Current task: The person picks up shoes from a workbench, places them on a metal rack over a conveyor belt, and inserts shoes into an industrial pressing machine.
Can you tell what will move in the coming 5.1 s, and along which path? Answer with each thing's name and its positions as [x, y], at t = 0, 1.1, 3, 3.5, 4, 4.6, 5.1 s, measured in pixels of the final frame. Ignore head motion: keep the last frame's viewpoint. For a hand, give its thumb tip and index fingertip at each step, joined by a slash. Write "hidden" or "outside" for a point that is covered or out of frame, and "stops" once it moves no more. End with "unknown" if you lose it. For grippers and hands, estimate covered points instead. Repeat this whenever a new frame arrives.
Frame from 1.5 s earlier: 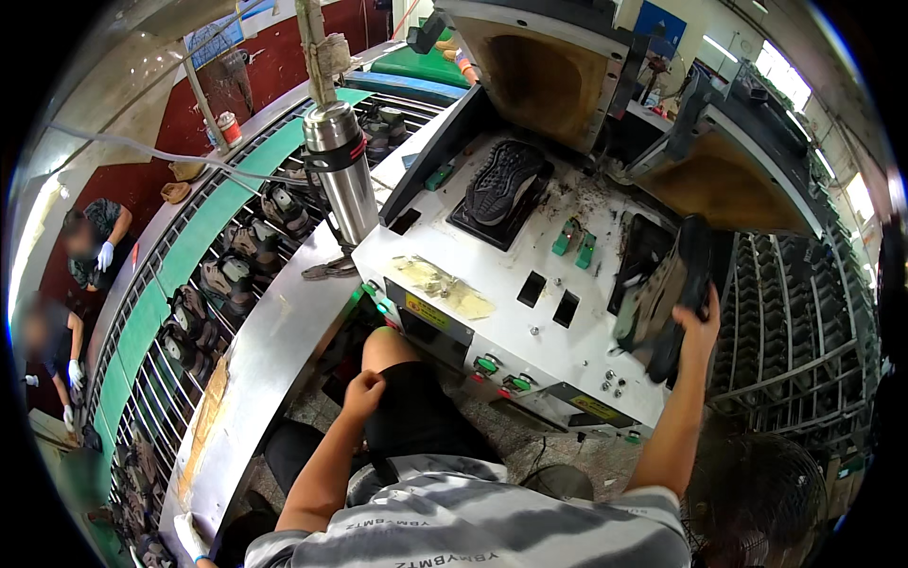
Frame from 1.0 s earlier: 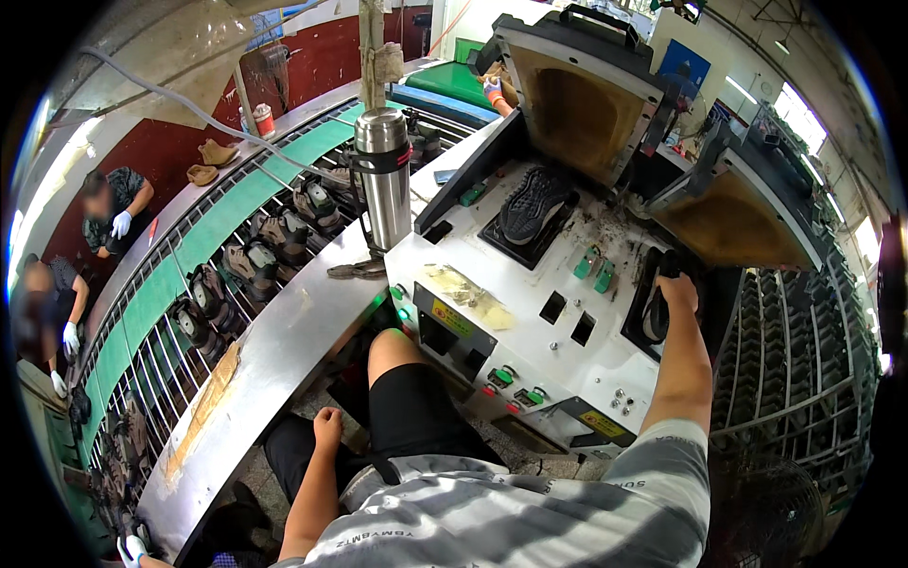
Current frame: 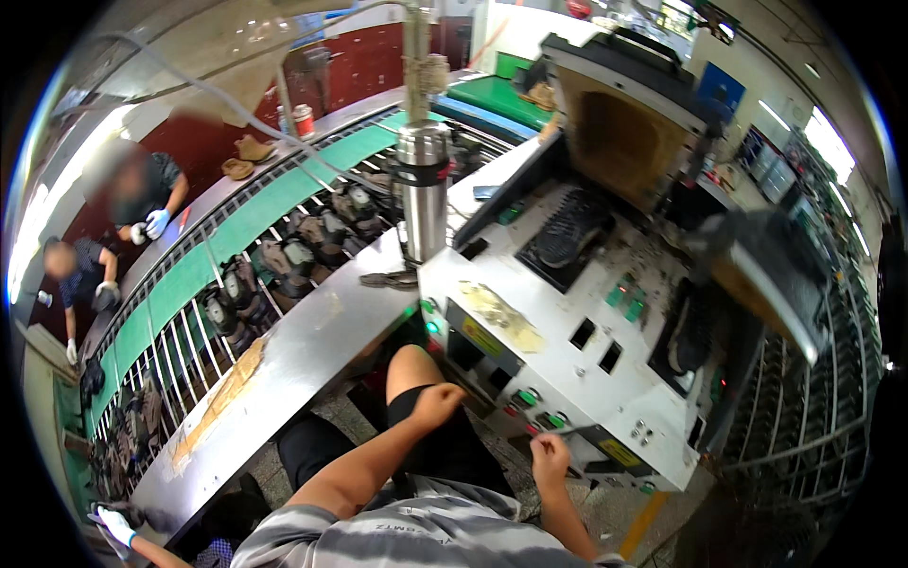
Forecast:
brown and black hiking shoe: [570, 227] [499, 260] [211, 368] [211, 335] [219, 336] stops
brown and black hiking shoe: hidden [132, 343] [132, 343] [132, 343] [131, 339] [137, 335] [167, 375]
left hand: [458, 395]/[459, 398] [358, 382]/[353, 360] [215, 373]/[191, 371] [224, 364]/[194, 351] [144, 350]/[132, 340] [147, 341]/[133, 329] [163, 418]/[171, 399]
right hand: [542, 439]/[543, 442] [478, 303]/[499, 290] unknown

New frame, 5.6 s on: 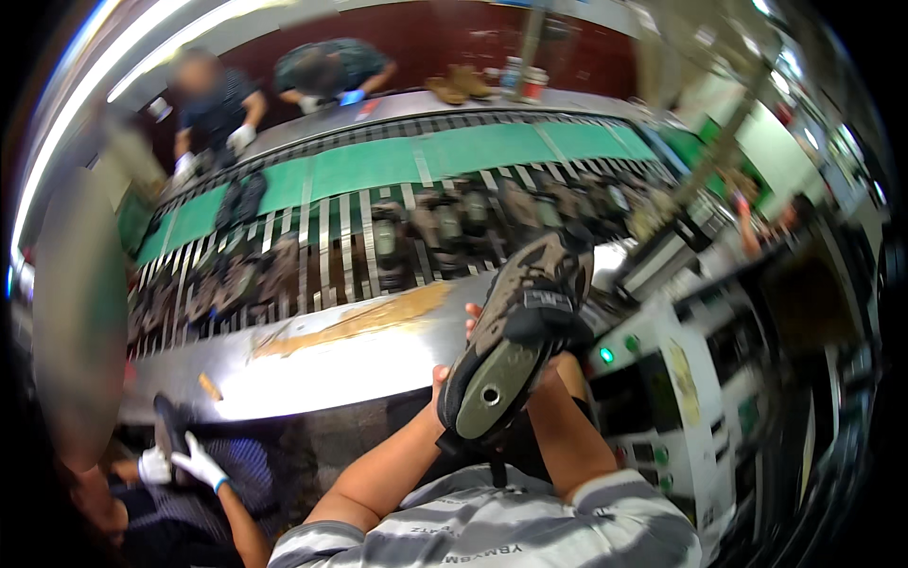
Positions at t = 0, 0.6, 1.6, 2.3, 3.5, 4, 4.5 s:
brown and black hiking shoe: hidden hidden [773, 445] [757, 464] [365, 358] [324, 380] [324, 380]
brown and black hiking shoe: [518, 334] [753, 369] [738, 344] [738, 344] hidden hidden hidden
brown and black hiking shoe: [173, 433] [173, 433] [173, 433] [173, 433] [173, 433] [173, 433] [235, 295]
left hand: [448, 365]/[505, 357] [488, 350]/[486, 351] [565, 351]/[561, 347] [467, 384]/[475, 384] [360, 398]/[350, 376] [279, 377]/[290, 384] [299, 363]/[301, 376]
right hand: [557, 343]/[498, 302] [769, 366]/[780, 364] [752, 437]/[771, 430] [765, 444]/[766, 451] [423, 372]/[419, 349] [350, 281]/[367, 288] [351, 253]/[355, 260]

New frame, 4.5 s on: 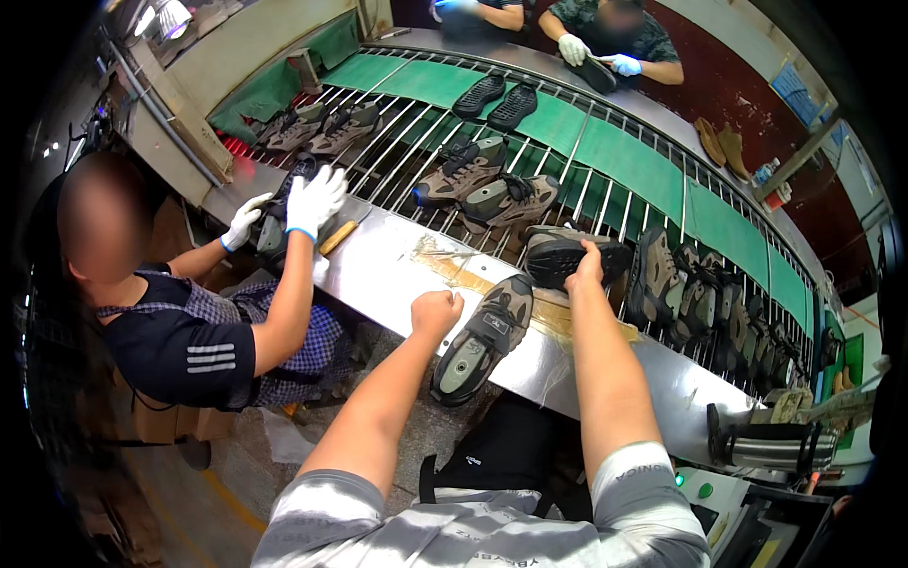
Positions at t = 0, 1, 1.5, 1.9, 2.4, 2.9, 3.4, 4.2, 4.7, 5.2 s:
brown and black hiking shoe: [482, 339] [549, 288] [600, 238] [619, 265] stops
brown and black hiking shoe: [575, 258] [625, 525] [638, 526] [660, 526] outside outside [624, 560] hidden outside hidden
left hand: [459, 297]/[450, 307] [541, 320]/[520, 275] [585, 285]/[570, 256] [633, 532]/[666, 496] [606, 552]/[633, 566] [616, 538]/[612, 533] [625, 543]/[612, 521] [614, 539]/[610, 534] [617, 531]/[611, 527] outside
right hand: [587, 239]/[580, 246] [644, 545]/[624, 523] [640, 549]/[620, 526] [658, 536]/[649, 494] [631, 564]/[629, 534] outside/[615, 533] outside/[603, 532] outside outside outside

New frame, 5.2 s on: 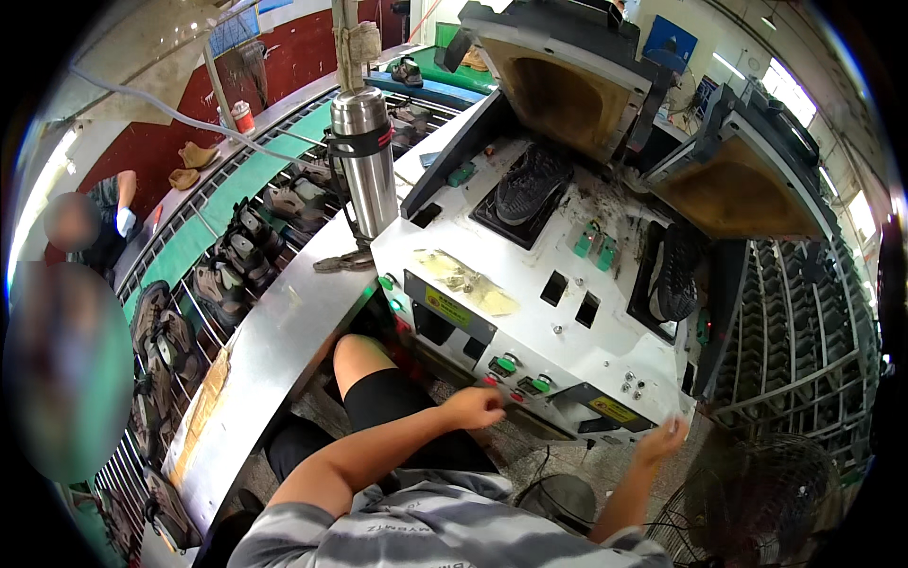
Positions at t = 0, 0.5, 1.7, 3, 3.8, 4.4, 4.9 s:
brown and black hiking shoe: [531, 183] [531, 183] [577, 206] [161, 380] [165, 369] stops
brown and black hiking shoe: [149, 312] [149, 312] [149, 312] [149, 312] [163, 298] [159, 272] [187, 321]
left hand: [502, 411]/[498, 407] [485, 380]/[488, 379] [266, 401]/[266, 408] [174, 389]/[159, 396] [180, 298]/[175, 309] [136, 259]/[133, 268] [152, 280]/[157, 293]
right hand: [672, 416]/[672, 412] [539, 437]/[543, 439] [549, 223]/[581, 226] [259, 325]/[265, 321] [258, 331]/[264, 329] [253, 334]/[261, 331] [242, 348]/[238, 315]

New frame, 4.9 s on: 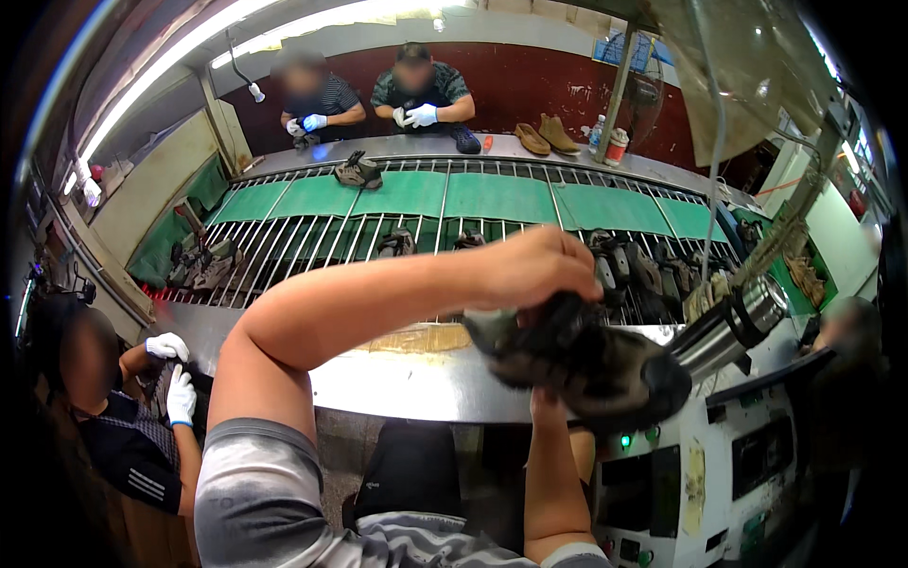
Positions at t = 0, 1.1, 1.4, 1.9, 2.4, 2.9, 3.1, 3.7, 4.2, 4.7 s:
brown and black hiking shoe: [579, 362] [557, 500] [544, 500] [541, 495] [528, 482] [522, 488] [545, 511] [771, 472] [756, 460] [761, 450]
left hand: [590, 290]/[576, 302] [536, 513]/[564, 489] [532, 507]/[552, 498] [539, 503]/[533, 490] [516, 481]/[508, 474] [509, 487]/[521, 482] [534, 480]/[538, 474] [510, 394]/[500, 396] [505, 395]/[496, 399] [580, 422]/[580, 414]
right hand: [520, 369]/[554, 350] [580, 513]/[543, 478] [574, 506]/[536, 480] [566, 506]/[534, 483] [549, 509]/[519, 490] [530, 536]/[530, 498] [572, 565]/[560, 527] [793, 484]/[804, 479] [783, 439]/[790, 454] [741, 554]/[755, 547]

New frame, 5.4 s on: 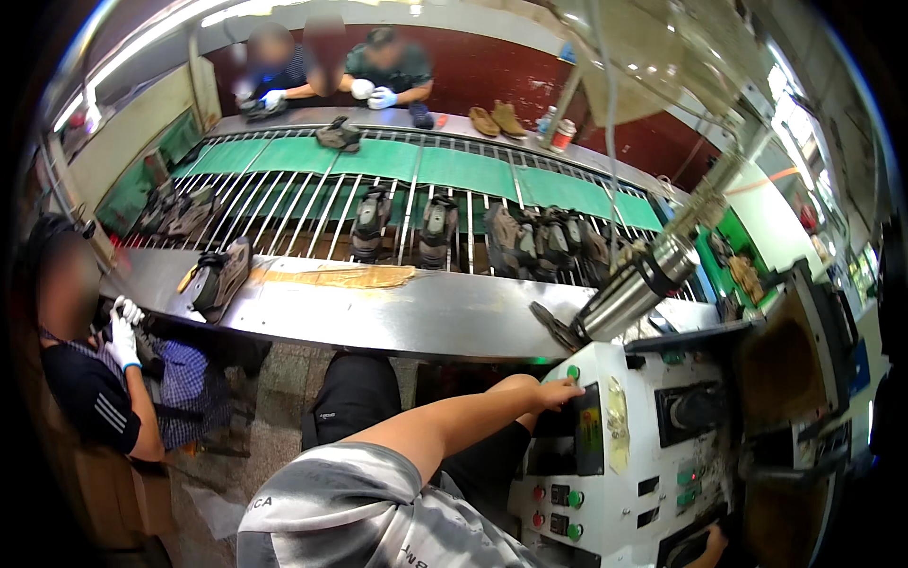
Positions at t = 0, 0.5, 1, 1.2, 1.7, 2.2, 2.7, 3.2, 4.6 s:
brown and black hiking shoe: [691, 550] [673, 543] [638, 528] [587, 442] [383, 306] [402, 243] [421, 220] [416, 218] [413, 225]
left hand: [583, 390]/[576, 384] [543, 422]/[547, 422] [522, 462]/[541, 454] [507, 429]/[545, 401] [365, 321]/[379, 321] [371, 254]/[372, 233] [431, 217]/[427, 215] [414, 240]/[408, 235] [420, 308]/[413, 309]
right hand: [711, 516]/[724, 524] [640, 464]/[667, 459] [605, 493]/[614, 479] [603, 480]/[602, 457] [412, 350]/[421, 340] [487, 371]/[491, 373] [490, 365]/[492, 371] [487, 364]/[490, 371] [499, 379]/[517, 375]

